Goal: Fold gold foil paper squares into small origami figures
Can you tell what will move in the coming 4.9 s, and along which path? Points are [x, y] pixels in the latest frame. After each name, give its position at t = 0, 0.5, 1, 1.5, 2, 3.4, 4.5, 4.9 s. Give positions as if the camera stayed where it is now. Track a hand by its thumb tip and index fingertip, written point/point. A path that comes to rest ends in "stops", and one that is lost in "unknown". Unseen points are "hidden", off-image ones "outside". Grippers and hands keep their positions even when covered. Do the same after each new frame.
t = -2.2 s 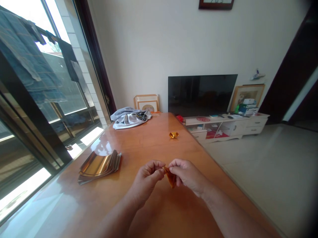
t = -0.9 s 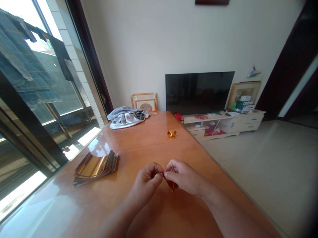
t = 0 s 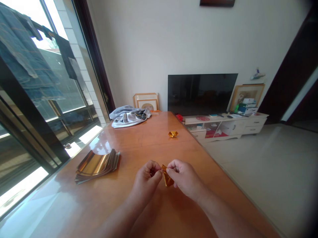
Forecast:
folded gold foil paper: [167, 177] [164, 172] [162, 170] [162, 171] [163, 171] [164, 168] [162, 176] [163, 180]

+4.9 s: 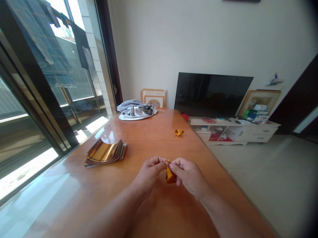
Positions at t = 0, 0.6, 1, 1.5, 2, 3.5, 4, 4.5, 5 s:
folded gold foil paper: [170, 174] [171, 177] [172, 177] [169, 170] [166, 166] [172, 168] [171, 165] [172, 161] [172, 162]
left hand: [169, 163]/[168, 167] [170, 163]/[169, 168] [169, 160]/[169, 169] [166, 157]/[164, 164] [161, 154]/[160, 160] [170, 163]/[169, 164] [171, 162]/[169, 163] [172, 163]/[172, 162] [172, 163]/[172, 162]
right hand: [170, 164]/[172, 171] [170, 165]/[173, 173] [171, 164]/[174, 172] [171, 166]/[174, 173] [176, 166]/[177, 175] [177, 163]/[173, 163] [179, 161]/[179, 164] [178, 163]/[175, 162] [177, 163]/[176, 164]

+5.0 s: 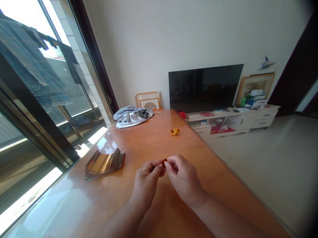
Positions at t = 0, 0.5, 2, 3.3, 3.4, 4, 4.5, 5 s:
left hand: [164, 165]/[165, 164] [164, 165]/[165, 164] [165, 166]/[160, 168] [166, 169]/[161, 170] [166, 169]/[161, 170] [163, 164]/[160, 167] [164, 165]/[163, 168] [164, 166]/[163, 167]

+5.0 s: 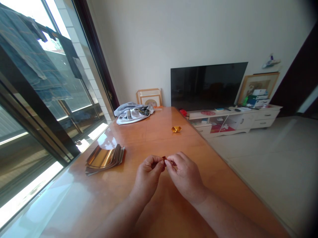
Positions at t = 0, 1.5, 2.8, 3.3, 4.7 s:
folded gold foil paper: [164, 160] [165, 160] [165, 161] [166, 171] [163, 180]
left hand: [166, 162]/[164, 163] [167, 163]/[165, 165] [168, 164]/[167, 166] [165, 166]/[165, 168] [165, 172]/[165, 173]
right hand: [170, 162]/[168, 164] [169, 163]/[171, 163] [169, 162]/[169, 164] [172, 160]/[168, 157] [169, 175]/[170, 174]

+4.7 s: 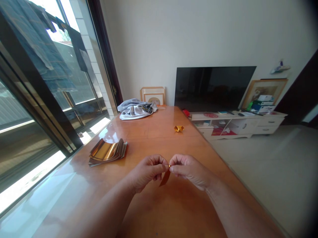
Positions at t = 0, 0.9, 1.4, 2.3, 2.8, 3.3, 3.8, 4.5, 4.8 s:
folded gold foil paper: [165, 176] [164, 179] [164, 179] [167, 170] [168, 167] [166, 169] [166, 161] [166, 155] [166, 154]
left hand: [168, 168]/[167, 169] [164, 171]/[167, 174] [163, 172]/[168, 175] [166, 169]/[168, 173] [165, 166]/[168, 170] [165, 164]/[169, 166] [160, 155]/[159, 154] [158, 153]/[157, 152] [156, 152]/[155, 151]
right hand: [171, 171]/[172, 170] [170, 173]/[171, 173] [171, 173]/[171, 173] [171, 168]/[172, 169] [169, 164]/[172, 163] [171, 161]/[171, 163] [170, 159]/[167, 167] [170, 162]/[165, 151] [172, 161]/[169, 155]

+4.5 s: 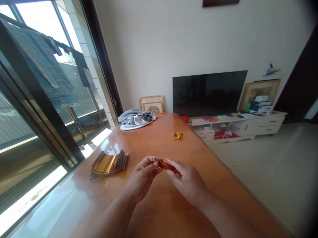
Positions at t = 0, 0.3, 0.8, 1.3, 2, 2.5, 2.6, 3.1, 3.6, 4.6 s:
left hand: [157, 163]/[156, 162] [156, 163]/[155, 162] [163, 165]/[161, 166] [165, 165]/[168, 170] [166, 167]/[174, 175] [164, 167]/[169, 173] [164, 166]/[169, 174] [169, 174]/[172, 177] [170, 175]/[172, 177] [169, 172]/[164, 172]
right hand: [171, 172]/[165, 160] [172, 171]/[169, 164] [175, 168]/[171, 169] [167, 176]/[163, 173] [172, 168]/[173, 166] [170, 173]/[171, 154] [170, 172]/[172, 154] [169, 172]/[168, 165] [169, 170]/[170, 170] [170, 173]/[170, 171]

